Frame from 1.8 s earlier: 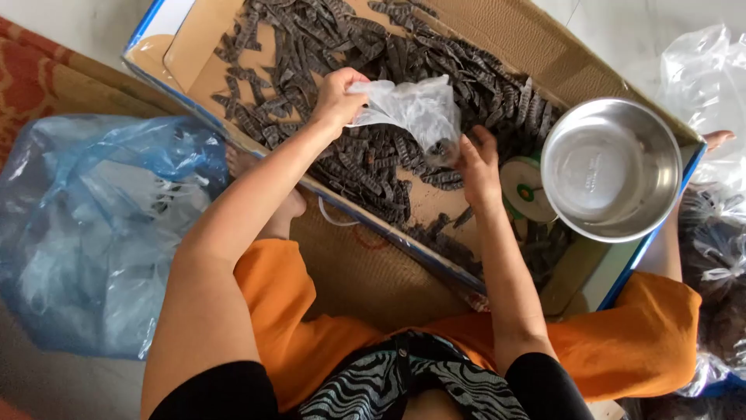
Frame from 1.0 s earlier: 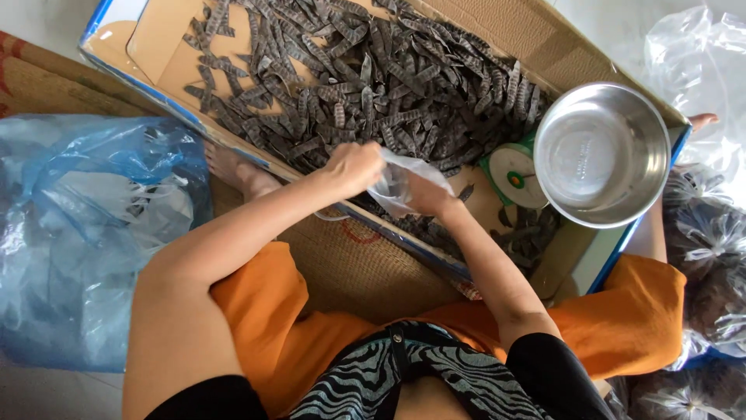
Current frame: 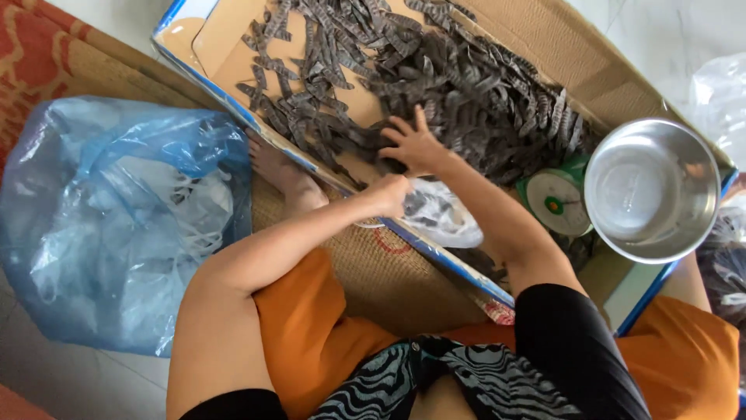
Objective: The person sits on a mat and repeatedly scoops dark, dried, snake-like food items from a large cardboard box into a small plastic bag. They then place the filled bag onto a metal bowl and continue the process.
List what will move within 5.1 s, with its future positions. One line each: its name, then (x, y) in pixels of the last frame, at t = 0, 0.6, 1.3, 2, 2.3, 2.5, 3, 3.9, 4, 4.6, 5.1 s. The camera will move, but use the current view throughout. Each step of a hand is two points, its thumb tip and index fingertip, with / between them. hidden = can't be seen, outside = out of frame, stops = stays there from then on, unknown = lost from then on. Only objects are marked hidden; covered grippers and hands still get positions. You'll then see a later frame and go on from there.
small white mesh bag: (441, 213) (409, 173) (430, 187) (413, 191) (429, 171) (418, 167) (417, 170) (432, 163) (429, 163) (414, 161) (399, 159)
handful of dark dried pods: hidden (487, 104) (509, 114) (425, 158) (408, 185) hidden hidden hidden hidden hidden hidden
handful of dark dried pods: hidden hidden hidden hidden hidden hidden hidden hidden hidden (508, 121) (427, 139)
left hand: (397, 207)/(413, 194) (375, 160)/(378, 146) (384, 168)/(403, 155) (394, 188)/(403, 155) (383, 187)/(402, 127) (381, 189)/(394, 125) (373, 177)/(388, 120) (405, 175)/(408, 115) (395, 176)/(396, 114) (374, 166)/(393, 150) (377, 159)/(389, 152)
right hand: (410, 179)/(385, 154) (481, 118)/(492, 82) (502, 125)/(517, 113) (413, 177)/(416, 160) (413, 189)/(426, 181) (416, 206)/(416, 166) (450, 203)/(415, 196) (495, 135)/(504, 119) (501, 127)/(509, 117) (494, 140)/(497, 130) (414, 162)/(414, 156)

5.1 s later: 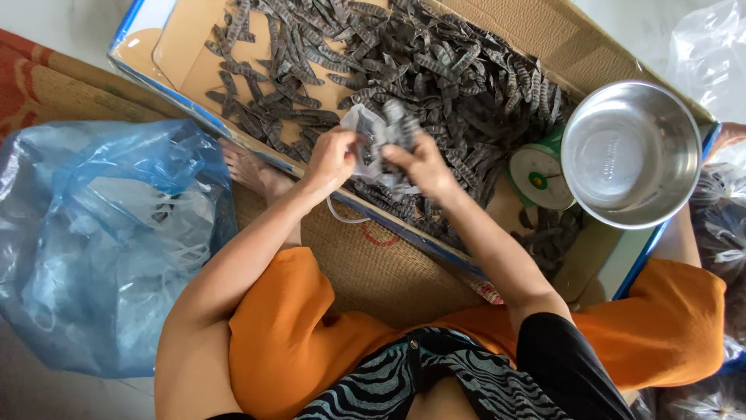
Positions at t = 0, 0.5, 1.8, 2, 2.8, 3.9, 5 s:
handful of dark dried pods: (396, 126) (367, 146) hidden hidden hidden hidden hidden
handful of dark dried pods: hidden hidden hidden hidden hidden (496, 103) (368, 141)
left hand: (351, 153)/(363, 144) (344, 166)/(344, 114) (340, 161)/(322, 107) (338, 162)/(321, 109) (336, 166)/(316, 110) (339, 164)/(322, 111) (340, 169)/(326, 111)
right hand: (387, 152)/(386, 145) (370, 160)/(377, 127) (443, 186)/(456, 130) (466, 174)/(470, 132) (451, 121)/(483, 94) (484, 107)/(489, 110) (358, 149)/(359, 147)

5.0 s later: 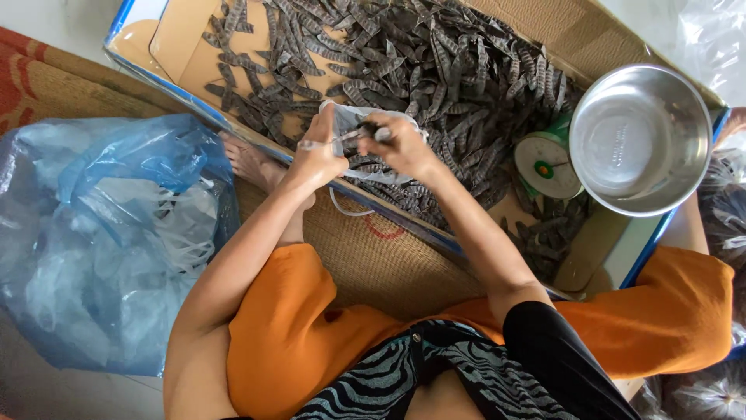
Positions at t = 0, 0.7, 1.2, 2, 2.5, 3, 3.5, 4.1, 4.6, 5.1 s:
handful of dark dried pods: hidden hidden hidden hidden hidden hidden hidden hidden (472, 119) (360, 125)
right hand: (361, 141)/(362, 139) (436, 115)/(434, 111) (449, 173)/(461, 158) (482, 143)/(474, 132) (422, 115)/(415, 115) (445, 109)/(446, 98) (482, 121)/(488, 116) (434, 142)/(449, 128) (462, 139)/(468, 123) (353, 144)/(355, 126)

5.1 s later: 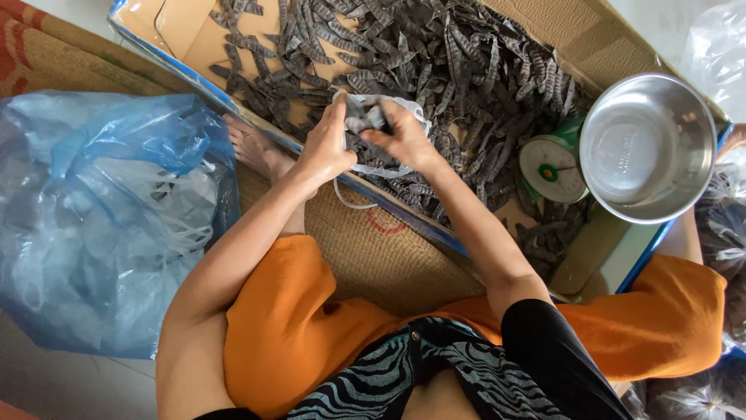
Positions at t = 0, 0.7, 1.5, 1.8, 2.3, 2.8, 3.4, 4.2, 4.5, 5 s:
handful of dark dried pods: hidden hidden hidden hidden hidden (484, 89) (476, 100) (411, 112) (358, 130) hidden
right hand: (361, 138)/(364, 120) (434, 150)/(465, 125) (497, 143)/(497, 135) (480, 161)/(498, 131) (487, 146)/(494, 136) (477, 111)/(491, 97) (479, 118)/(488, 105) (384, 109)/(392, 106) (372, 143)/(372, 124) (428, 79)/(432, 67)

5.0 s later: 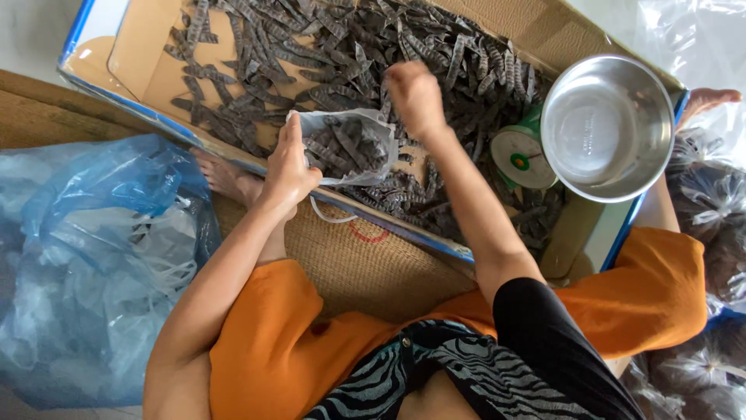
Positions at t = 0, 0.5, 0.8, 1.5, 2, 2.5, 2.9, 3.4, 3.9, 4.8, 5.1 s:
handful of dark dried pods: hidden hidden hidden hidden hidden (449, 61) (342, 146) hidden hidden hidden hidden
right hand: (387, 85)/(389, 73) (428, 79)/(430, 66) (442, 76)/(451, 67) (461, 66)/(474, 67) (402, 79)/(423, 57) (425, 87)/(426, 84) (356, 155)/(347, 139) (422, 68)/(429, 57) (444, 85)/(449, 74) (405, 125)/(413, 102) (406, 126)/(413, 100)

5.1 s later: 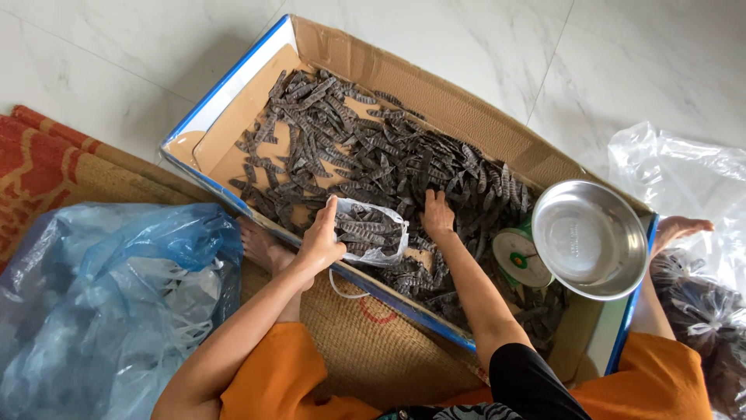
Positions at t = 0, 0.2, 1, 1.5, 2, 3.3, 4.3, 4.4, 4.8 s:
right hand: (422, 214)/(430, 193) (421, 215)/(429, 198) (419, 209)/(430, 203) (430, 227)/(437, 217) (413, 222)/(427, 213) (418, 228)/(430, 219) (429, 225)/(441, 218) (442, 222)/(453, 212) (354, 231)/(355, 223)

